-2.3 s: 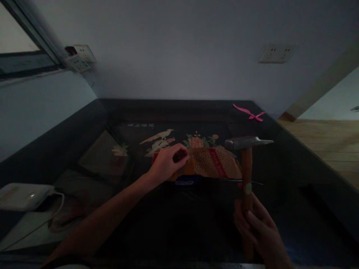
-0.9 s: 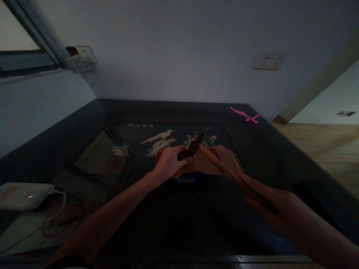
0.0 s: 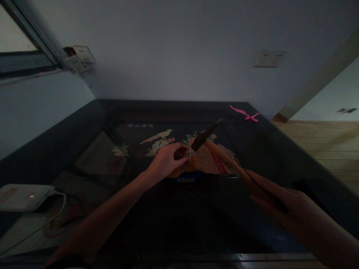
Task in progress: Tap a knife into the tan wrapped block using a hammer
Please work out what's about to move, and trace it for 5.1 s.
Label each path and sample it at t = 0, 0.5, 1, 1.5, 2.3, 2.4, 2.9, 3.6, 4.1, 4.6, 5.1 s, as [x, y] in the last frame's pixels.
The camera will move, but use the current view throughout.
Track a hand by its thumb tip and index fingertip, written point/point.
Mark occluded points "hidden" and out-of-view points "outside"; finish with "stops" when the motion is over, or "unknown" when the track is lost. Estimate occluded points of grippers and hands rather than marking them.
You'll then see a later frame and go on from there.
wooden-handled hammer: [229, 161] [241, 162] [247, 166] [247, 166] [244, 167] [244, 167] [240, 166] [230, 159] [225, 160] [225, 162] [230, 159]
small metal nail: hidden hidden hidden hidden [192, 150] [192, 152] [193, 154] stops
left hand: [187, 158]/[188, 152] [194, 197]/[198, 194] [188, 195]/[192, 195] [191, 194]/[191, 196] [190, 150]/[190, 149] [191, 152]/[191, 151] [192, 155]/[192, 153] stops
right hand: [252, 198]/[240, 171] [245, 188]/[241, 167] [244, 183]/[241, 169] [244, 184]/[243, 170] [242, 184]/[241, 169] [242, 184]/[240, 169] [239, 184]/[236, 169] [252, 188]/[237, 164] [250, 190]/[234, 166] [250, 190]/[234, 167] [251, 192]/[239, 168]

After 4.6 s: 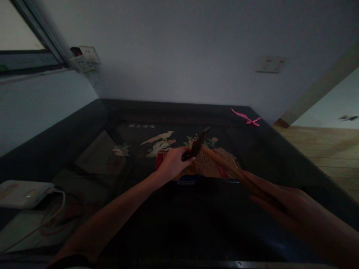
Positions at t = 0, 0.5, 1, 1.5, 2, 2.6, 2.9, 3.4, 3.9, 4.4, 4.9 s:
wooden-handled hammer: [226, 166] [232, 163] [240, 171] [242, 172] [242, 172] [243, 172] [242, 172] [240, 173] stops
left hand: [193, 158]/[193, 157] [193, 158]/[193, 158] [190, 154]/[194, 146] [191, 203]/[195, 203] [192, 201]/[193, 201] [196, 150]/[196, 150] [198, 156]/[198, 156] stops
right hand: [252, 196]/[236, 172] [253, 197]/[240, 172] [241, 191]/[237, 173] [244, 194]/[240, 175] [243, 194]/[239, 176] [244, 192]/[240, 174] [242, 192]/[238, 175] [240, 193]/[237, 175] stops

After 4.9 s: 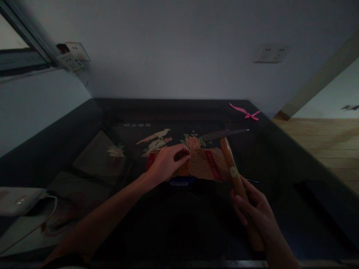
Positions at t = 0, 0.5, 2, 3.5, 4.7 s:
wooden-handled hammer: [233, 172] [233, 172] [232, 173] [237, 164] [230, 166]
right hand: [233, 193]/[231, 174] [233, 193]/[231, 175] [233, 195]/[230, 176] [248, 199]/[242, 173] [252, 202]/[238, 174]

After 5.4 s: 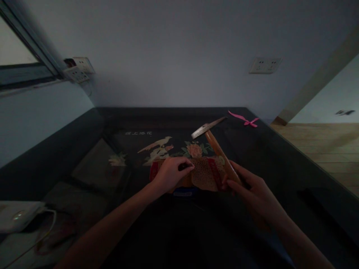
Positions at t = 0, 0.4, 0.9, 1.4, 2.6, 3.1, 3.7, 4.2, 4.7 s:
wooden-handled hammer: [224, 164] [223, 166] [221, 166] [220, 166] [227, 166] [234, 173] [230, 176] [229, 177] [235, 173]
right hand: [225, 179]/[222, 160] [225, 181]/[222, 163] [222, 181]/[221, 163] [222, 181]/[221, 164] [230, 182]/[227, 163] [260, 207]/[244, 181] [259, 209]/[239, 187] [257, 212]/[239, 188] [258, 214]/[244, 185]

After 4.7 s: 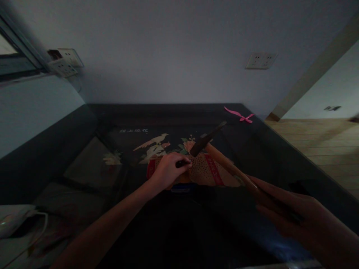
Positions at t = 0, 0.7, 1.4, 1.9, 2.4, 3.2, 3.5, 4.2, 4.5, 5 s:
wooden-handled hammer: [232, 169] [240, 172] [241, 174] [240, 174] [240, 174] [239, 174] [240, 174] [236, 175] [237, 175] [239, 171]
left hand: [189, 165]/[190, 165] [187, 165]/[189, 161] [165, 170]/[167, 158] [157, 168]/[160, 161] [181, 208]/[190, 205] [196, 209]/[199, 210] [204, 199]/[206, 201] [194, 162]/[194, 161] stops
right hand: [254, 207]/[241, 180] [239, 192]/[237, 174] [242, 195]/[239, 176] [240, 194]/[238, 176] [241, 195]/[237, 176] [241, 196]/[237, 177] [240, 195]/[237, 177] [236, 194]/[234, 176] [237, 194]/[234, 176] [244, 195]/[239, 174]

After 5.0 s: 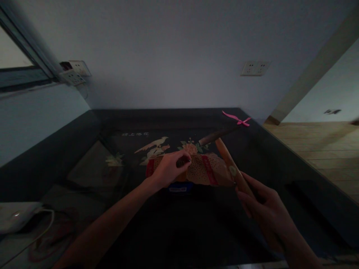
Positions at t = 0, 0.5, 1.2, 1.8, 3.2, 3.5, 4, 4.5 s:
wooden-handled hammer: [233, 170] [225, 171] [225, 173] [230, 170] [227, 172] [227, 173] [232, 171] [232, 171]
right hand: [236, 192]/[233, 173] [253, 208]/[238, 181] [254, 209]/[235, 185] [257, 206]/[240, 181] [251, 207]/[236, 181] [252, 207]/[236, 183] [254, 206]/[240, 182] [253, 207]/[240, 181]

